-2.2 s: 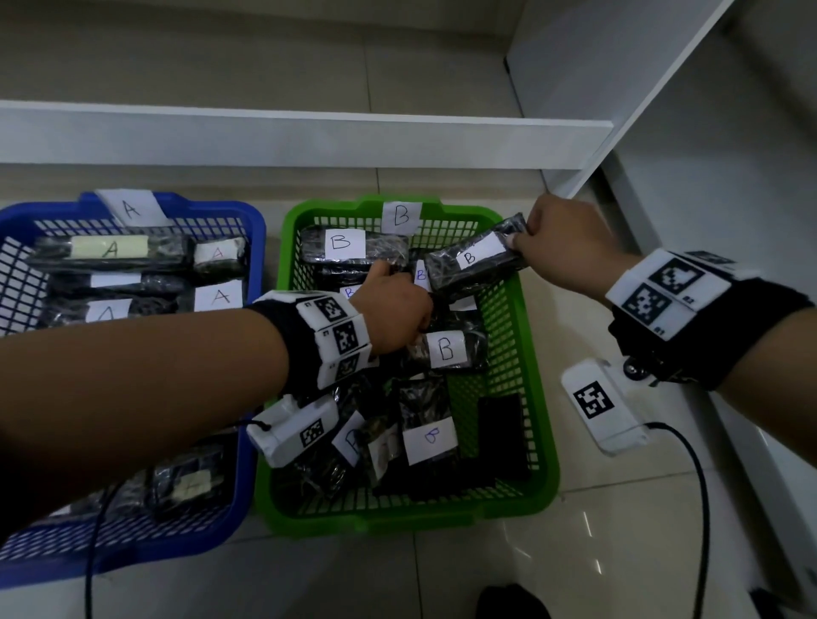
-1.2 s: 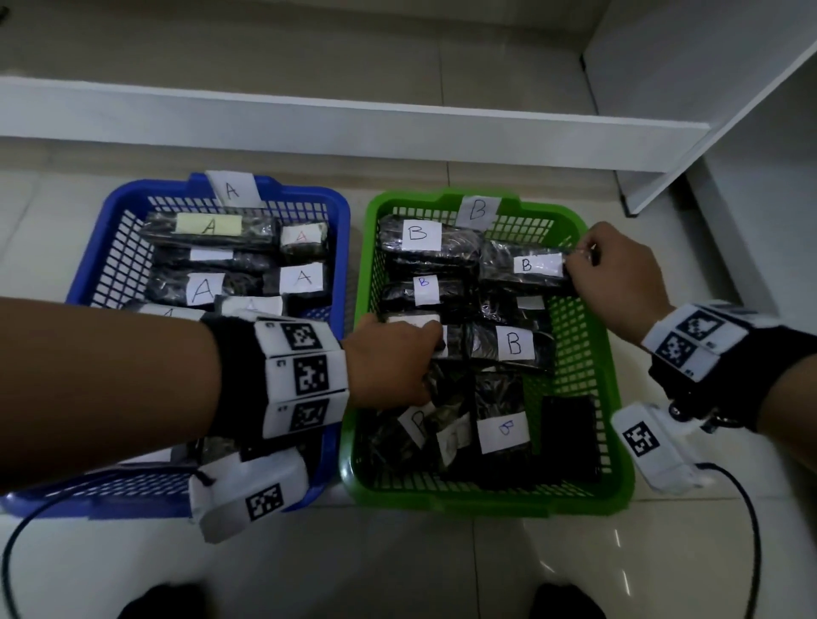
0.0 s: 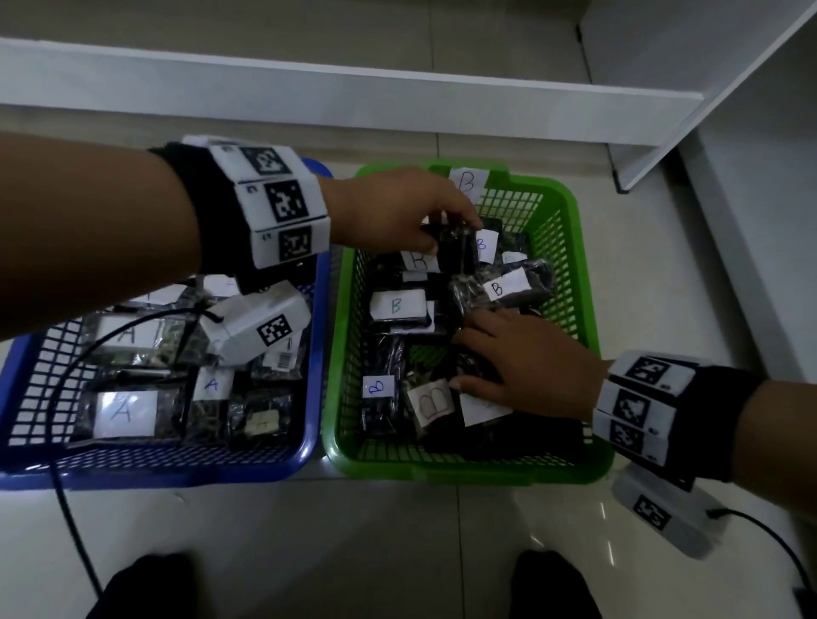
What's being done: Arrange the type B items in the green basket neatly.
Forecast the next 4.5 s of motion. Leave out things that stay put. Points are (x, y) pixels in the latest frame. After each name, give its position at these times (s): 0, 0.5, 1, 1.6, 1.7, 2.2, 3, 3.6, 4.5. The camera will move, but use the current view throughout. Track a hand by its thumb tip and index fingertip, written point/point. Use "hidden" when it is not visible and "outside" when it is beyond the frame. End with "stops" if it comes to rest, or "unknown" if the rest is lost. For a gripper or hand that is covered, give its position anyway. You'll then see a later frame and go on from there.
long clear-wrapped packet with small black B label: (503, 286) (503, 286) (503, 286) (503, 286) (481, 291) (482, 297) (478, 334) (484, 327) (409, 368)
small packet with red B label: (430, 401) (430, 401) (430, 401) (430, 401) (430, 401) (430, 401) (430, 401) (446, 414) (384, 330)
small dark packet with blue B label: (379, 400) (379, 400) (379, 400) (379, 400) (379, 400) (379, 400) (409, 422) (406, 420) (338, 368)
black packet with blue B on wide white strip: (483, 402) (487, 398) (530, 174) (514, 228) (519, 269) stops
left hand: (433, 243)/(479, 216) (434, 258)/(443, 236) (378, 358)/(429, 356) (415, 278)/(420, 258) (400, 251)/(402, 231) (387, 278)/(414, 235) (431, 389)/(412, 367) (427, 408)/(439, 378) (381, 334)/(386, 306)
right hand: (450, 379)/(454, 346) (455, 400)/(463, 348) (571, 119)/(579, 142) (544, 201)/(556, 203) (511, 260)/(514, 251) (510, 303)/(511, 293) (488, 353)/(481, 327) (503, 344)/(485, 311) (430, 407)/(452, 360)

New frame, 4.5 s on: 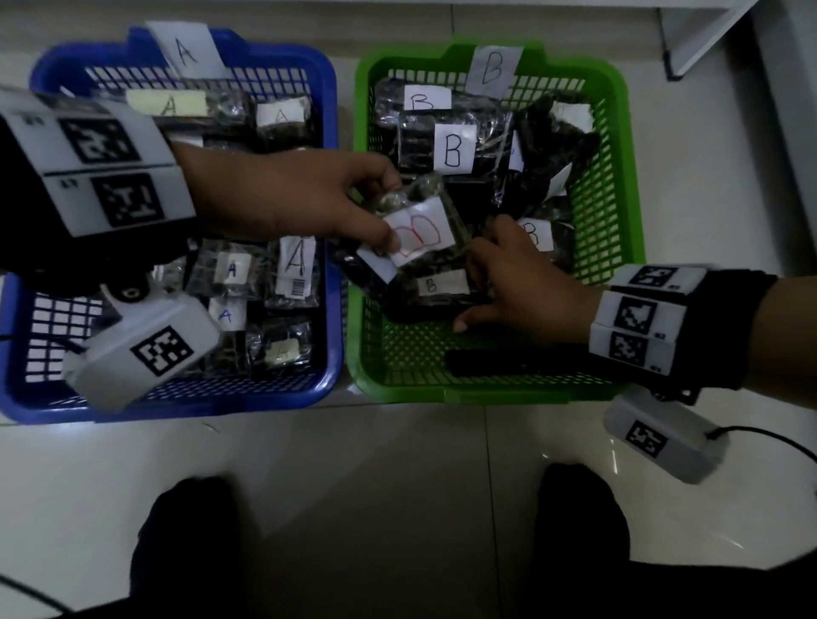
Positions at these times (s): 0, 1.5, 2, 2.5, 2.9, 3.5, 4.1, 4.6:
small packet with red B label: (419, 226) (508, 260) (484, 269) (485, 263) stops
small dark packet with blue B label: (371, 264) (428, 259) hidden hidden hidden hidden hidden hidden
long flat black packet with outlined B label: (504, 361) (504, 361) (504, 361) (504, 356) (505, 346) (570, 234) (612, 222) (601, 216)
dark packet with small B on long white label: (590, 331) (590, 331) (590, 331) (590, 331) (590, 331) (590, 331) (590, 331) (572, 336)
left hand: (403, 249)/(407, 218) (415, 248)/(412, 217) (396, 312)/(461, 274) (396, 293)/(460, 266) (393, 296)/(463, 267) (487, 305)/(509, 279) (555, 345)/(617, 328) (566, 320)/(568, 328)
right hand: (455, 331)/(478, 281) (499, 266)/(499, 220) (474, 251)/(498, 242) (528, 351)/(501, 322) (526, 333)/(511, 316) (587, 191)/(584, 193) (617, 183)/(627, 152) (599, 163)/(586, 148)

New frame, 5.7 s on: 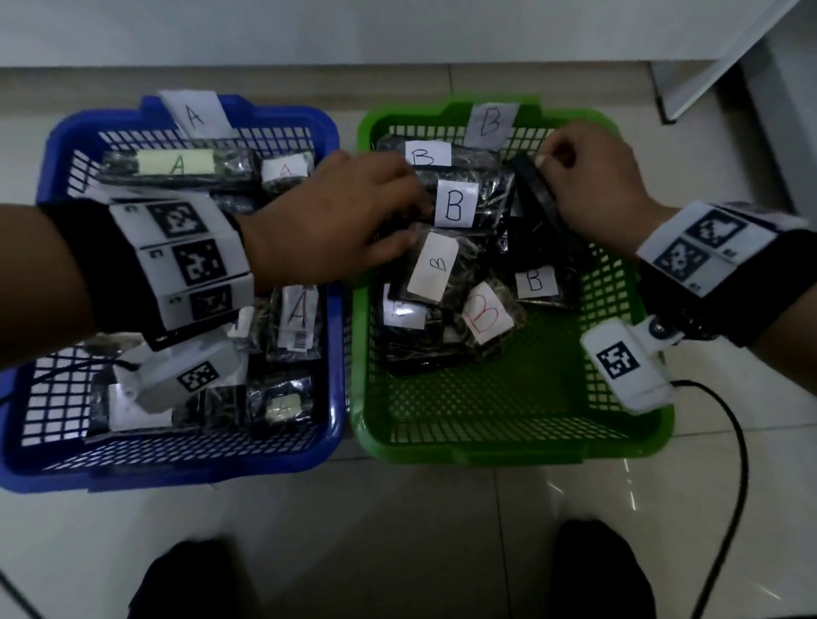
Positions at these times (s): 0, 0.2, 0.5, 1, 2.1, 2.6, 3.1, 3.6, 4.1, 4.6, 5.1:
long shiny packet with black B label: (437, 156) (437, 156) (447, 156) (484, 111) (453, 396) stops
wide clear-wrapped packet with large B label: (456, 203) (456, 203) (456, 203) (456, 203) (454, 204) (531, 255) (578, 376) (566, 345) (565, 344) (548, 344) (543, 339)
small packet with red B label: (486, 313) (486, 313) (486, 313) (486, 313) (486, 313) (486, 313) hidden hidden hidden (459, 326) (464, 328)
left hand: (418, 238)/(428, 208) (417, 203)/(421, 153) (399, 161)/(422, 120) (424, 137)/(441, 78) (425, 206)/(431, 163) (493, 251)/(510, 207) (525, 329)/(531, 289) (440, 301)/(457, 250) (522, 313)/(556, 302) (434, 339)/(457, 315) (450, 336)/(469, 303)
right hand: (544, 153)/(540, 160) (519, 161)/(520, 168) (524, 155)/(527, 139) (518, 138)/(546, 51) (507, 394)/(507, 366) (667, 158)/(640, 173) (600, 361)/(585, 354) (575, 302)/(571, 303) (577, 307)/(567, 300) (552, 338)/(551, 315) (519, 314)/(531, 307)

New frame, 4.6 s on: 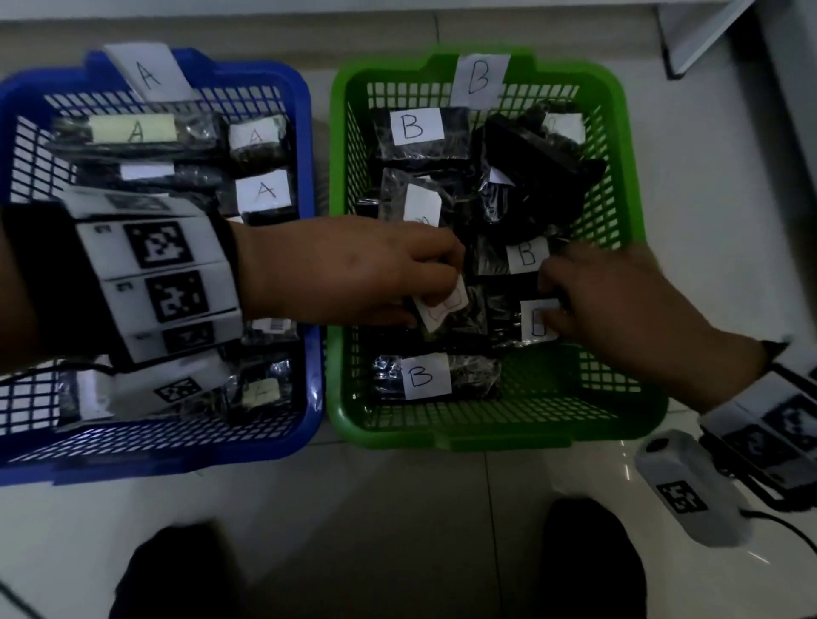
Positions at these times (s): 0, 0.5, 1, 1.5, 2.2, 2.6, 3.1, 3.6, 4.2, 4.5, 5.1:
small packet with red B label: (443, 304) (448, 305) (454, 313) (553, 310) (559, 364) (552, 367) hidden hidden hidden hidden hidden
small dark packet with blue B label: (387, 284) (387, 284) (387, 284) (387, 284) (387, 284) (387, 284) (387, 284) (387, 284) (394, 285) (436, 370) (435, 375)
dark packet with small B on long white label: (419, 204) (419, 204) (412, 220) (423, 301) (467, 306) (482, 359) (563, 372) (557, 367) (550, 374) stops
left hand: (416, 318)/(441, 291) (433, 314)/(454, 279) (406, 229)/(423, 154) (451, 278)/(496, 262) (468, 266)/(492, 246) (500, 322)/(523, 306) (557, 322)/(555, 276) (401, 186)/(415, 159) (383, 331)/(394, 243) (428, 401)/(453, 315) (428, 383)/(466, 320)
right hand: (544, 314)/(544, 290) (507, 289)/(521, 282) (466, 317)/(493, 295) (558, 298)/(551, 270) (573, 342)/(552, 334) (566, 340)/(550, 323) (573, 344)/(543, 289) (558, 343)/(551, 322) (554, 339)/(552, 311) (553, 337)/(542, 321) (486, 359)/(494, 337)

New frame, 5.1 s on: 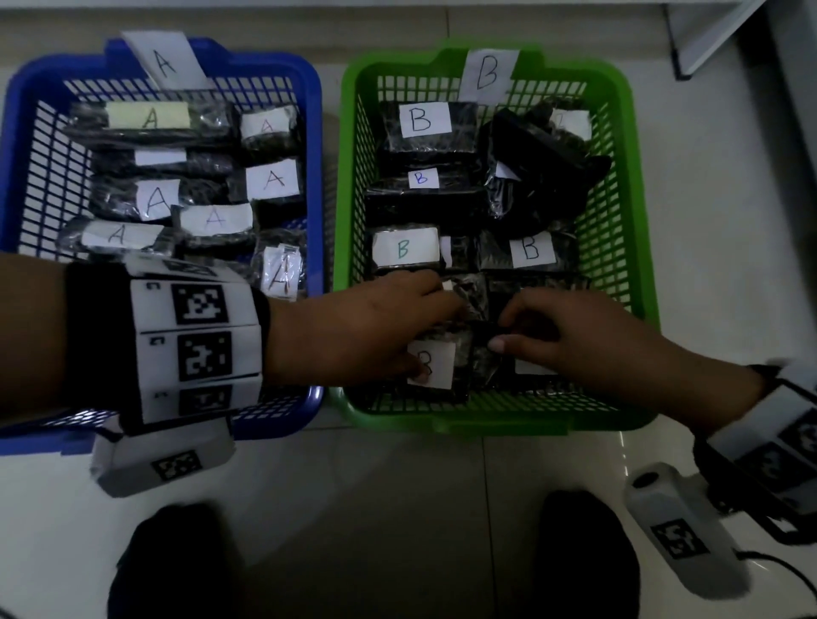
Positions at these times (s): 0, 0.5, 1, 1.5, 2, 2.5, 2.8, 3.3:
small dark packet with blue B label: (435, 362) (497, 323) (528, 300) (487, 359) (475, 359) (466, 357) stops
dark packet with small B on long white label: (537, 365) (537, 365) (537, 365) (541, 358) (543, 353) (545, 349) (537, 350) (548, 358)
small packet with green B label: (405, 248) (422, 246) (419, 310) (412, 358) (405, 357) (399, 361) stops
left hand: (428, 370)/(467, 310) (423, 262)/(445, 211) (404, 344)/(433, 280) (393, 370)/(422, 323) (407, 368)/(447, 308) (395, 359)/(438, 330) (394, 360)/(434, 334) (404, 231)/(421, 186)
right hand: (486, 347)/(495, 327) (517, 331)/(514, 318) (551, 295)/(546, 269) (502, 343)/(506, 313) (497, 346)/(506, 330) (542, 374)/(531, 323) (567, 392)/(531, 354) (549, 212)/(563, 158)

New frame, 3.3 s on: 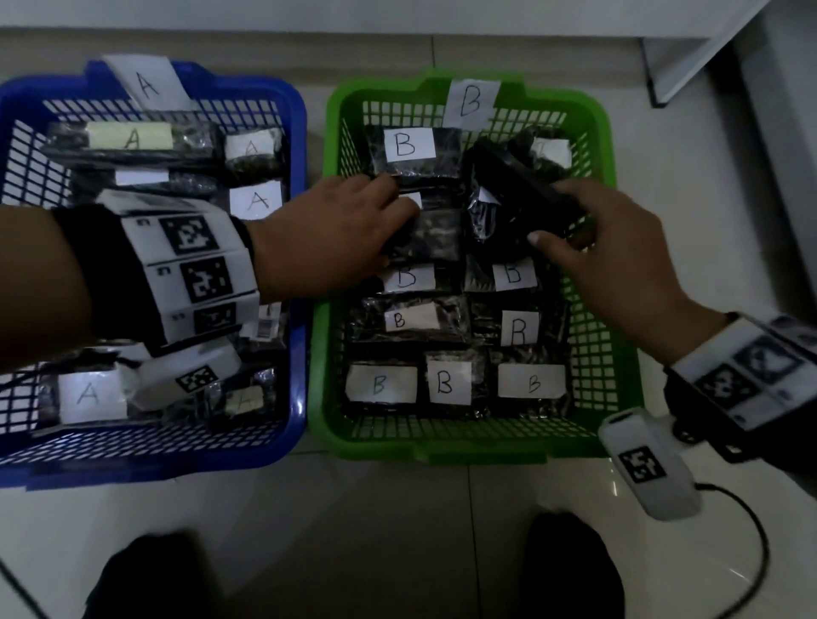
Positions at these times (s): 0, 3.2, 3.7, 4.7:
black packet with blue B on wide white strip: hidden (460, 234) (453, 175) (505, 232)
long flat black packet with outlined B label: (526, 188) (630, 241) (595, 238) (644, 256)
long dark packet with small blue B label: (414, 207) hidden (409, 272) (409, 272)
left hand: (388, 254)/(405, 209) (446, 228)/(470, 170) (435, 132)/(422, 117) (499, 201)/(489, 178)
right hand: (531, 237)/(544, 185) (701, 246)/(681, 238) (650, 252)/(642, 247) (710, 243)/(693, 230)

